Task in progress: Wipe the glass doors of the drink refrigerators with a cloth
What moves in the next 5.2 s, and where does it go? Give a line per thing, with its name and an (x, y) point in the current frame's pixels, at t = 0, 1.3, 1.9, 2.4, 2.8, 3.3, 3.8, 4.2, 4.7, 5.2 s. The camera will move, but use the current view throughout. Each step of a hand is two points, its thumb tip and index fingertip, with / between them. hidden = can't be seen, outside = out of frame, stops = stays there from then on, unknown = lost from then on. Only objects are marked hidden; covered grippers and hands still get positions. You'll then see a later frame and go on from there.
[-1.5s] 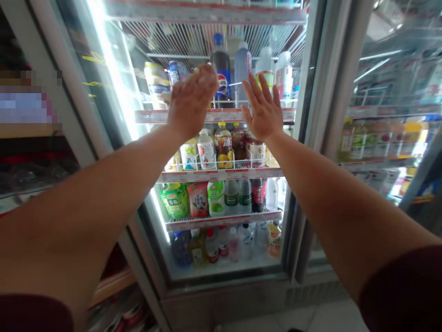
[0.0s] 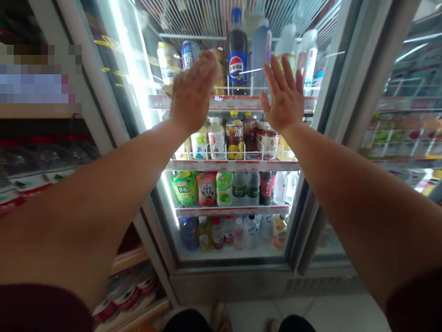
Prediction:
small beige cloth: (199, 72) (218, 95) (182, 91) (177, 117) (173, 135) (198, 155) (198, 123) (192, 112) (191, 110) (220, 150)
left hand: (207, 89)/(218, 70) (222, 101)/(234, 83) (204, 117)/(205, 91) unknown
right hand: (261, 94)/(259, 65) (266, 98)/(261, 72) (267, 100)/(262, 73) (267, 99)/(263, 73) (267, 101)/(264, 75) (269, 102)/(262, 75) (269, 101)/(260, 75) (271, 102)/(262, 76) (270, 102)/(261, 76) (270, 103)/(265, 77)

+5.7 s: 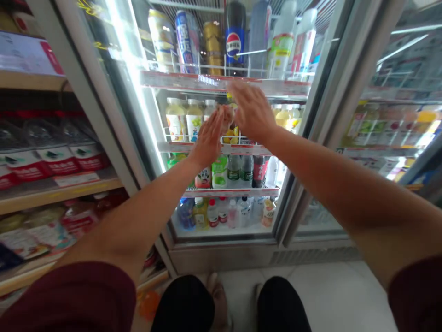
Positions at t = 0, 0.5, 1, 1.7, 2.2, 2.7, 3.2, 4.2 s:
small beige cloth: (225, 115) (217, 134) (216, 135) (220, 78) (214, 102) (216, 90) (225, 62) (215, 88)
left hand: (219, 135)/(224, 117) (198, 150)/(191, 123) (181, 125)/(167, 100) stops
right hand: (237, 113)/(223, 90) (213, 148)/(200, 142) (213, 142)/(198, 139) (204, 96)/(194, 90) (203, 113)/(186, 105) (209, 106)/(195, 96) (211, 87)/(199, 76) (208, 105)/(193, 93)

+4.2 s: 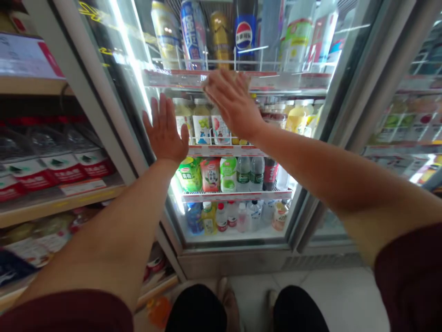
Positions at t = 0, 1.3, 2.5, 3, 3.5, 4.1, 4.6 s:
small beige cloth: (227, 84) (243, 78) (276, 89) (286, 105) (315, 80) (275, 90) (230, 107)
right hand: (218, 104)/(202, 90) (239, 96)/(221, 82) (271, 105)/(257, 89) (282, 116)/(269, 104) (304, 101)/(302, 78) (264, 109)/(255, 91) (227, 120)/(214, 104)

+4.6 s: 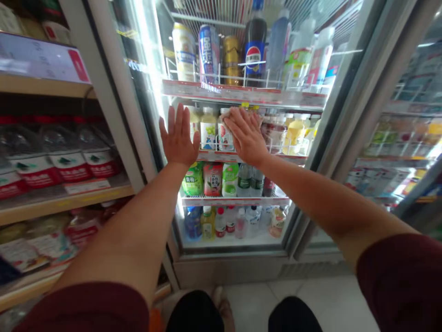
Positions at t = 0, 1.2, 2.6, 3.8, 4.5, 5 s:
small beige cloth: (240, 118) (221, 107) (215, 93) (262, 136) (221, 141) (200, 169)
left hand: (199, 132)/(187, 108) (224, 126)/(234, 114) (226, 119)/(230, 101) (254, 149)/(269, 144) (220, 154)/(233, 148) (196, 174)/(207, 168)
right hand: (237, 129)/(225, 114) (277, 133)/(274, 112) (279, 131)/(272, 114) (286, 129)/(293, 109) (287, 131)/(296, 109) (287, 132)/(297, 113)

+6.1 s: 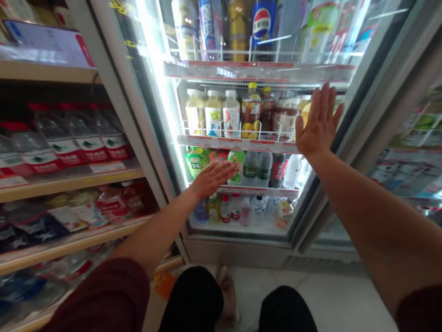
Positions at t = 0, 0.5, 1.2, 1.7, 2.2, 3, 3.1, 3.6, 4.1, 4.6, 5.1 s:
small beige cloth: (224, 166) (231, 139) (263, 162) (257, 140) (209, 138) (171, 143) (181, 160) (230, 169) (255, 160) (250, 159) (297, 144)
left hand: (218, 169)/(234, 160) (228, 157)/(240, 146) (253, 165)/(273, 159) (250, 159)/(265, 146) (213, 162)/(225, 149) (186, 165)/(182, 149) (190, 172)/(188, 157) (224, 173)/(235, 161) (246, 171)/(263, 160) (245, 174)/(240, 153) (206, 157)/(201, 139)
right hand: (299, 116)/(314, 90) (299, 116)/(312, 90) (302, 117)/(311, 92) (302, 119)/(313, 91) (302, 118)/(314, 93) (300, 121)/(312, 96) (299, 122)/(310, 96) (300, 120)/(311, 92) (301, 119)/(311, 91) (248, 174)/(233, 166) (277, 162)/(273, 156)

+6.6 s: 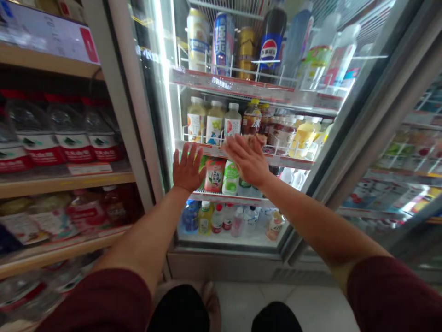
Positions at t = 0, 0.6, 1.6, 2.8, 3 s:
small beige cloth: (244, 146) (251, 171) (283, 191) (244, 177) (249, 151)
right hand: (234, 163)/(221, 150) (246, 178)/(230, 170) (280, 194)/(267, 187) (240, 182)/(226, 174) (239, 170)/(226, 157)

